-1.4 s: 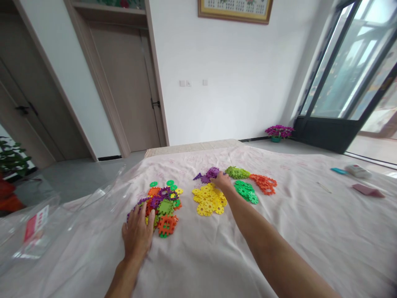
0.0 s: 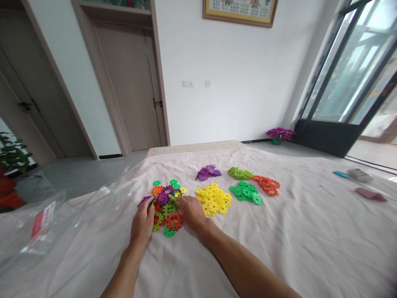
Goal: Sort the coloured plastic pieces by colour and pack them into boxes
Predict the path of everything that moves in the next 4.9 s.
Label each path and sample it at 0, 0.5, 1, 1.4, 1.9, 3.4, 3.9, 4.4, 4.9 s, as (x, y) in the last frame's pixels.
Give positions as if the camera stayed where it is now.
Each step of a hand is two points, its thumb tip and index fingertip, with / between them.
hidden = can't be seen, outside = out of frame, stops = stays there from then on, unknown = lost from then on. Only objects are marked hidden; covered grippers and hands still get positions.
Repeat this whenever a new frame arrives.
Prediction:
lime green toothed plate: (174, 199) (223, 173) hidden hidden hidden hidden hidden hidden hidden
red-orange square grid piece: (174, 221) (174, 221) (174, 221) (174, 221) (175, 220) (259, 178) (263, 175) hidden hidden
right hand: (177, 203)/(177, 207) (228, 175)/(227, 175) (213, 181)/(210, 177) (183, 207)/(178, 205) (180, 219)/(182, 214) (256, 182)/(254, 179) (261, 179)/(260, 177) (193, 200)/(189, 198) (177, 213)/(174, 211)

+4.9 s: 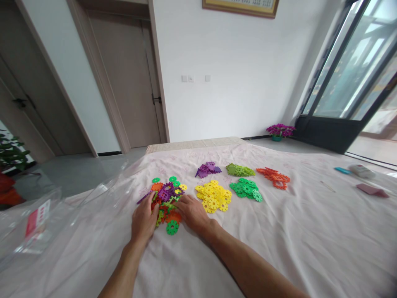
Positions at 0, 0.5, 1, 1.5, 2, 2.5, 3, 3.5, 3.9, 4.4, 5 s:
lime green square grid piece: (172, 204) (211, 176) hidden hidden hidden hidden hidden hidden hidden hidden hidden
lime green toothed frame piece: hidden (177, 201) (177, 201) (177, 201) (176, 200) (181, 192) hidden hidden hidden hidden hidden
green snowflake disc: hidden hidden hidden hidden hidden (179, 200) (179, 200) (179, 200) (179, 200) (179, 203) (208, 183)
right hand: (176, 210)/(173, 208) (215, 177)/(213, 180) (228, 174)/(230, 169) (188, 202)/(186, 203) (179, 206)/(180, 202) (190, 193)/(190, 193) (229, 173)/(229, 171) (195, 194)/(189, 193) (181, 208)/(179, 205) (179, 209)/(181, 207) (213, 180)/(210, 180)

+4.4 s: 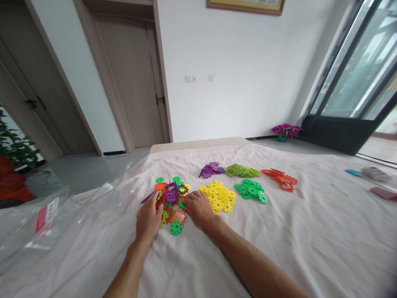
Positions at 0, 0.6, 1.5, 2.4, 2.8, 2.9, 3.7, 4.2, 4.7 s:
green snowflake disc: (182, 204) (213, 183) hidden hidden hidden hidden hidden hidden hidden
orange toothed square plate: (184, 203) (184, 203) (182, 202) (185, 198) (221, 174) (234, 171) (276, 190) stops
orange toothed square plate: (179, 217) (179, 217) (179, 217) (179, 217) (179, 217) (179, 217) (179, 217) (177, 217) (192, 191)
right hand: (182, 209)/(185, 208) (217, 181)/(214, 180) (186, 208)/(185, 202) (189, 199)/(192, 202) (227, 173)/(225, 180) (239, 172)/(235, 177) (223, 178)/(222, 174) (181, 221)/(182, 213) (199, 193)/(197, 192)

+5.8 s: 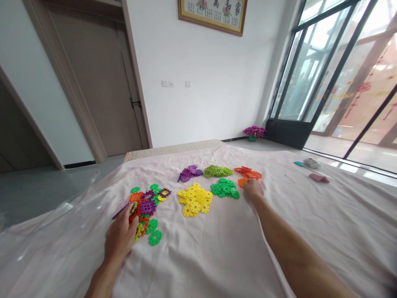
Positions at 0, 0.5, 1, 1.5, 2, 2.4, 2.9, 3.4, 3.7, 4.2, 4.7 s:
green snowflake disc: (151, 225) (151, 225) (151, 225) (151, 225) (151, 225) (155, 222) (184, 192) (221, 180) hidden hidden hidden

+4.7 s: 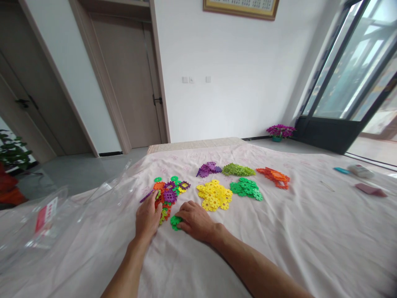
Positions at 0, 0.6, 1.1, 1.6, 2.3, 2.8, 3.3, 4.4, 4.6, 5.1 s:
green snowflake disc: (176, 221) (208, 185) (238, 181) hidden hidden hidden hidden hidden hidden hidden
green snowflake disc: (176, 228) (176, 228) (176, 228) (176, 228) (183, 210) (227, 179) hidden hidden hidden hidden
purple square grid piece: (170, 196) (170, 196) (170, 196) (170, 196) (170, 196) (170, 196) (170, 196) (170, 196) (183, 196) (192, 182)
purple triangle piece: (146, 196) (146, 196) (147, 196) (146, 197) (147, 196) (147, 196) (147, 196) (152, 193) (160, 193) (160, 193)
left hand: (159, 203)/(157, 191) (159, 203)/(157, 191) (159, 203)/(157, 191) (159, 203)/(157, 191) (159, 203)/(157, 191) (159, 203)/(157, 191) (160, 203)/(157, 192) (162, 203)/(164, 196) stops
right hand: (176, 226)/(176, 219) (211, 186)/(209, 185) (236, 181)/(234, 177) (179, 232)/(177, 219) (186, 209)/(187, 213) (232, 180)/(230, 181) (235, 180)/(233, 178) (188, 202)/(186, 194) (182, 205)/(182, 197) (198, 186)/(196, 189)

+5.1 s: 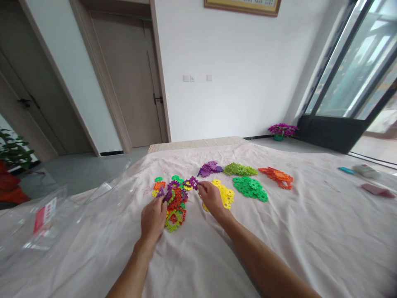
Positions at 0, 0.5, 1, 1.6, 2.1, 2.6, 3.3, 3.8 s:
purple square grid piece: (193, 183) (210, 168) hidden hidden hidden hidden hidden hidden
purple toothed frame piece: hidden (170, 196) (170, 196) (187, 190) (207, 174) (204, 177) (204, 178) (200, 170)
right hand: (199, 187)/(197, 190) (211, 170)/(209, 167) (185, 199)/(181, 188) (188, 194)/(184, 190) (205, 176)/(206, 171) (196, 191)/(189, 188) (207, 181)/(204, 183) (201, 175)/(197, 170)

